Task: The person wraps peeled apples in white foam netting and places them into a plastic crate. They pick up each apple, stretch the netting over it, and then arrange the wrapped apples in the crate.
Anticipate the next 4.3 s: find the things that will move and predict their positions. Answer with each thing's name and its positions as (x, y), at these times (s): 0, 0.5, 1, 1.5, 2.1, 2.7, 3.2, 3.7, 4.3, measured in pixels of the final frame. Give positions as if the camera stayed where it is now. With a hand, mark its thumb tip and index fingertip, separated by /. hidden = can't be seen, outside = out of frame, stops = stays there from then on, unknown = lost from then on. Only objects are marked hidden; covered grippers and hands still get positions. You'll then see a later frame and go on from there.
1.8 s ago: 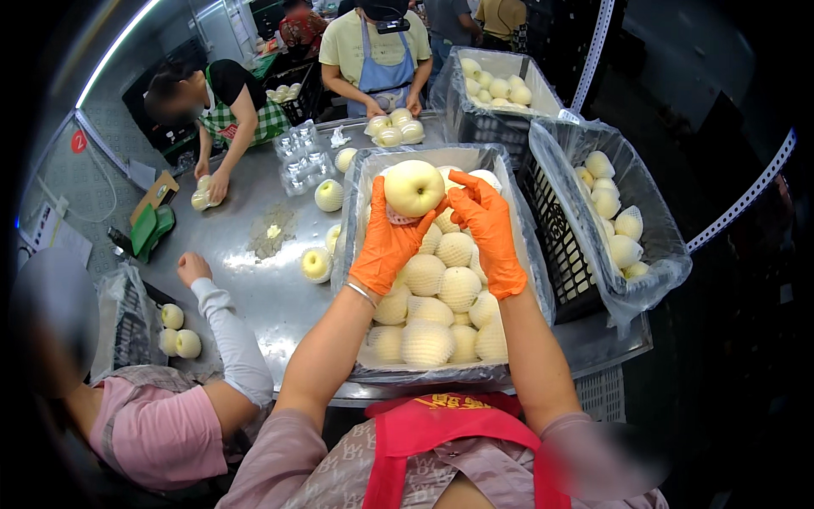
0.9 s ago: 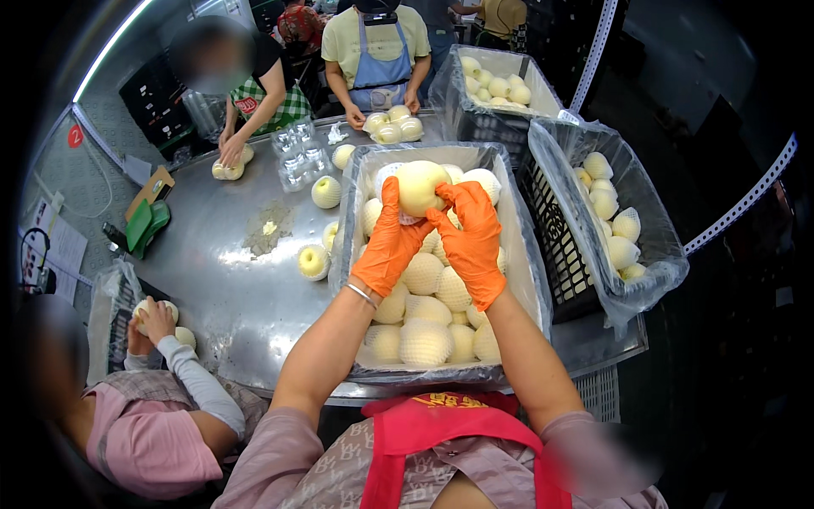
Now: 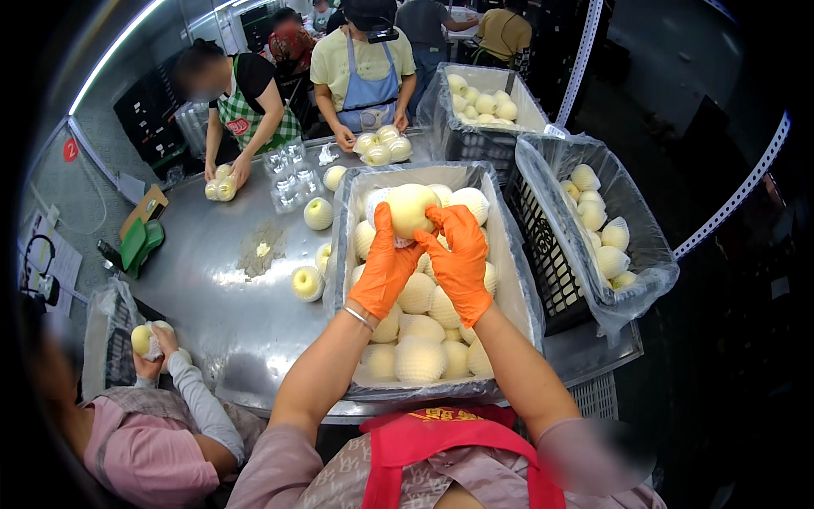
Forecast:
pale yellow apple: (412, 210) (416, 212) (415, 213) (412, 209) (410, 212) (416, 222) (412, 210) (423, 207) (454, 189)
white foam net sleeve: (402, 241) (405, 243) (404, 242) (400, 238) (400, 241) (402, 248) (399, 239) (388, 199) (390, 193)
right hand: (418, 236)/(428, 213) (420, 239)/(432, 222) (423, 233)/(431, 227) (521, 204)/(526, 202) (428, 229)/(424, 212) (425, 237)/(429, 228) (552, 206)/(547, 210) (512, 196)/(520, 189) (470, 202)/(456, 176)

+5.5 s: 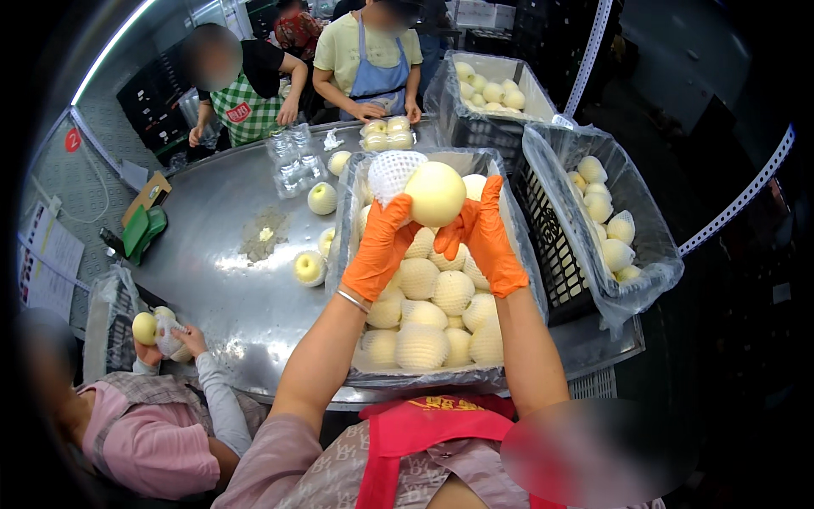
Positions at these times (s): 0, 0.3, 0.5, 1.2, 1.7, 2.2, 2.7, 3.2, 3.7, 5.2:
pale yellow apple: (434, 193) (424, 191) (426, 196) (469, 183) (459, 189) (420, 214) (447, 192) (428, 191) (437, 189) (436, 198)
white foam net sleeve: (393, 176) (396, 191) (398, 195) (398, 184) (414, 192) (407, 182) (432, 188) (428, 196) (437, 196) (436, 198)
left hand: (412, 199)/(413, 171) (386, 182)/(420, 179) (389, 184)/(423, 186) (386, 183)/(400, 180) (413, 195)/(399, 179) (394, 191)/(391, 179) (440, 213)/(428, 184) (421, 200)/(406, 167) (428, 205)/(411, 165) (395, 192)/(403, 164)
right hand: (494, 182)/(432, 206) (465, 187)/(478, 161) (419, 231)/(445, 160) (510, 177)/(456, 169) (496, 181)/(449, 174) (418, 217)/(422, 197) (458, 194)/(451, 181) (455, 201)/(450, 177) (468, 194)/(459, 176) (426, 209)/(457, 160)

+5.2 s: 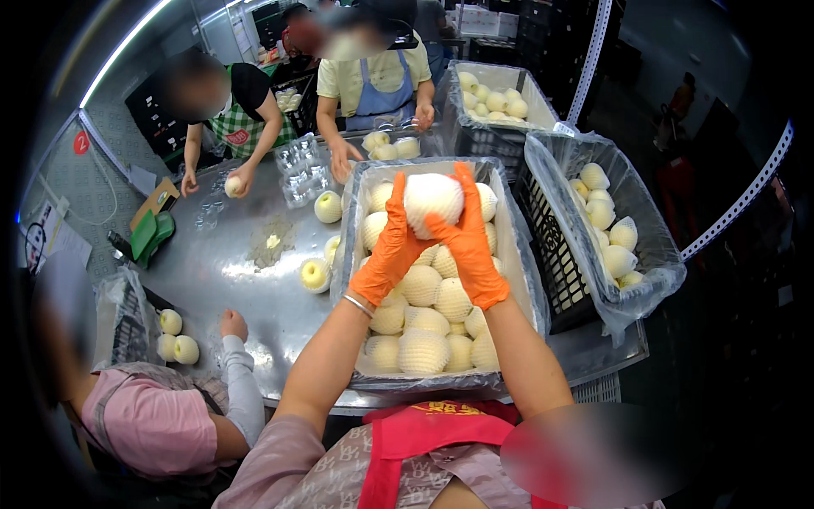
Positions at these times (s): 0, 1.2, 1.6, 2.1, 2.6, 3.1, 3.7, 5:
pale yellow apple: (432, 205) (415, 205) (279, 241) (259, 259) (207, 239) stops
white foam net sleeve: (432, 205) (416, 211) (279, 241) (259, 259) (208, 240) stops
pale yellow apple: (424, 352) (424, 352) (424, 352) (424, 352) (424, 352) (423, 353) (426, 218) (435, 220)
white foam net sleeve: (424, 352) (424, 352) (424, 352) (424, 352) (424, 352) (423, 355) (417, 232) (422, 247)
left hand: (396, 200)/(404, 173) (372, 191)/(431, 187) (270, 242)/(282, 231) (267, 257)/(272, 255) (383, 288)/(406, 242) (402, 362)/(461, 347) (437, 273)/(413, 182) (402, 203)/(413, 204)
right hand: (426, 217)/(457, 168) (419, 234)/(447, 183) (452, 206)/(476, 178) (462, 202)/(471, 184) (491, 190)/(497, 180) (481, 192)/(487, 181) (475, 186)/(423, 200) (460, 207)/(447, 210)

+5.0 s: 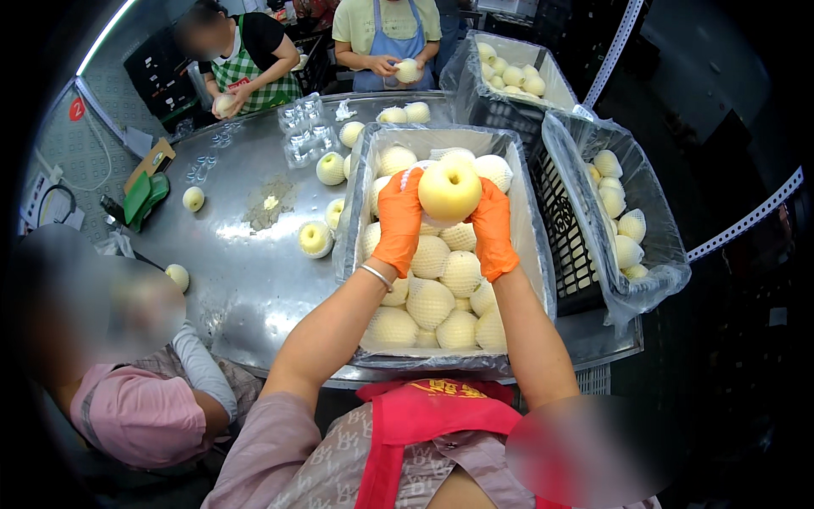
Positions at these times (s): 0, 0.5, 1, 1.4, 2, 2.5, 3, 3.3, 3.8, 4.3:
pale yellow apple: (449, 190) (449, 214) (489, 184) (486, 166) (465, 173) (452, 169) (483, 160) (499, 170) (464, 190) (437, 176)
white foam net sleeve: (432, 216) (424, 175) (407, 195) (432, 218) (434, 231) (420, 234) (422, 221) (429, 218) (431, 233) (426, 235)
left hand: (416, 168)/(427, 171) (405, 166)/(406, 167) (389, 156)/(395, 146) (459, 201)/(438, 139) (471, 212)/(448, 145) (417, 166)/(442, 182) (421, 165)/(437, 162) (444, 183)/(431, 140) (482, 237)/(454, 143) (456, 198)/(422, 153)
right hand: (476, 178)/(461, 180) (494, 175)/(466, 169) (528, 176)/(490, 160) (529, 169)/(481, 154) (513, 162)/(464, 163) (464, 193)/(485, 132) (510, 160)/(483, 148) (537, 161)/(473, 152) (505, 159)/(457, 160) (455, 191)/(451, 167)

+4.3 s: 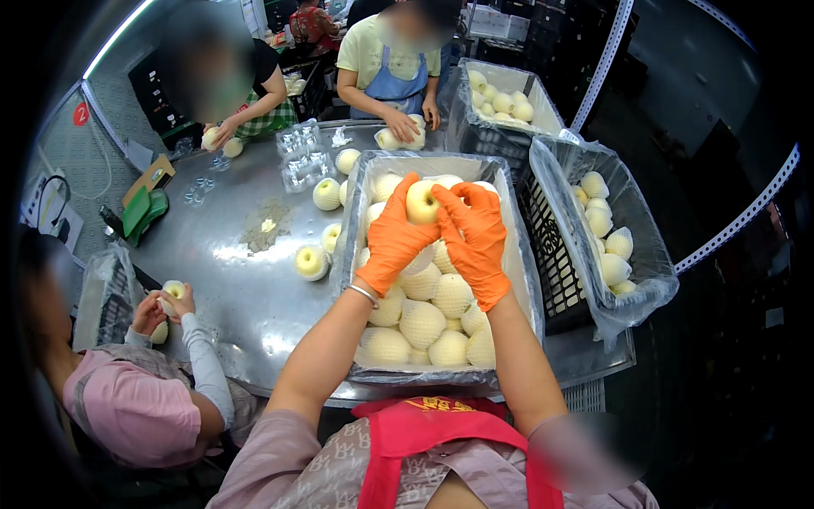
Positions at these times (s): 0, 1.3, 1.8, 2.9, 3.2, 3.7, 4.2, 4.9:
pale yellow apple: (427, 202) (555, 355) (560, 365) (569, 366) (586, 366) (608, 459) (575, 360) (449, 189)
left hand: (445, 223)/(413, 180) (548, 382)/(567, 323) (552, 387)/(575, 336) (554, 392)/(590, 335) (566, 394)/(615, 329) (574, 481)/(653, 426) (555, 391)/(603, 320) (436, 187)/(444, 177)
right hand: (444, 216)/(439, 193) (563, 354)/(566, 359) (565, 370)/(570, 371) (588, 399)/(592, 392) (499, 435)/(514, 422) (459, 464)/(463, 463) (462, 472)/(467, 456) (448, 224)/(471, 168)

